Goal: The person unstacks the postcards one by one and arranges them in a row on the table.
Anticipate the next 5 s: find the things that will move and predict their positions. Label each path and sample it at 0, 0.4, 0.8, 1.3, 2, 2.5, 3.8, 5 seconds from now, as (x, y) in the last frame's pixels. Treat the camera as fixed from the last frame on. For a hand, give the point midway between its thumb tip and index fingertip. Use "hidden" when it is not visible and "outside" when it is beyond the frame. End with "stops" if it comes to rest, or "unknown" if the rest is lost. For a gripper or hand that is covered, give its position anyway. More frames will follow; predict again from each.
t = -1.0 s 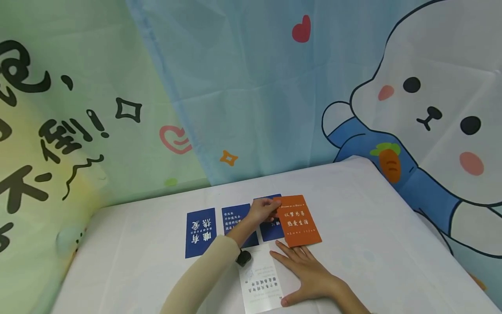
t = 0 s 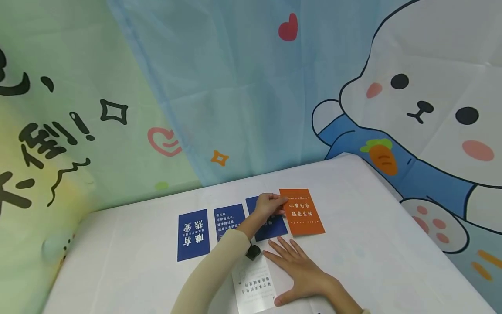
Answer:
white postcard: (253, 282) (253, 282) (253, 282) (253, 282) (253, 282) (253, 282) (253, 277) (252, 247)
left hand: (294, 197) (294, 199) (294, 200) (287, 203) (284, 219) (273, 233) (248, 261) (248, 235)

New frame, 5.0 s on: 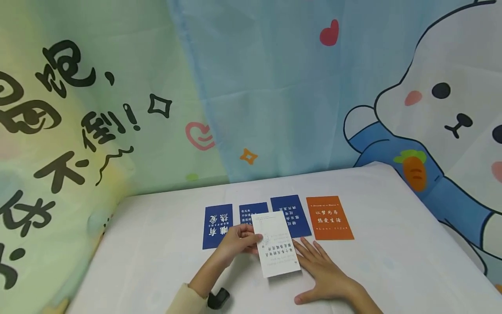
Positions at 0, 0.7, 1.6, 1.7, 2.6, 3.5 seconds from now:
white postcard: (275, 243) (307, 225) (344, 214) (345, 214) (355, 213) (366, 216)
left hand: (272, 233) (301, 214) (336, 205) (337, 203) (350, 202) (358, 209)

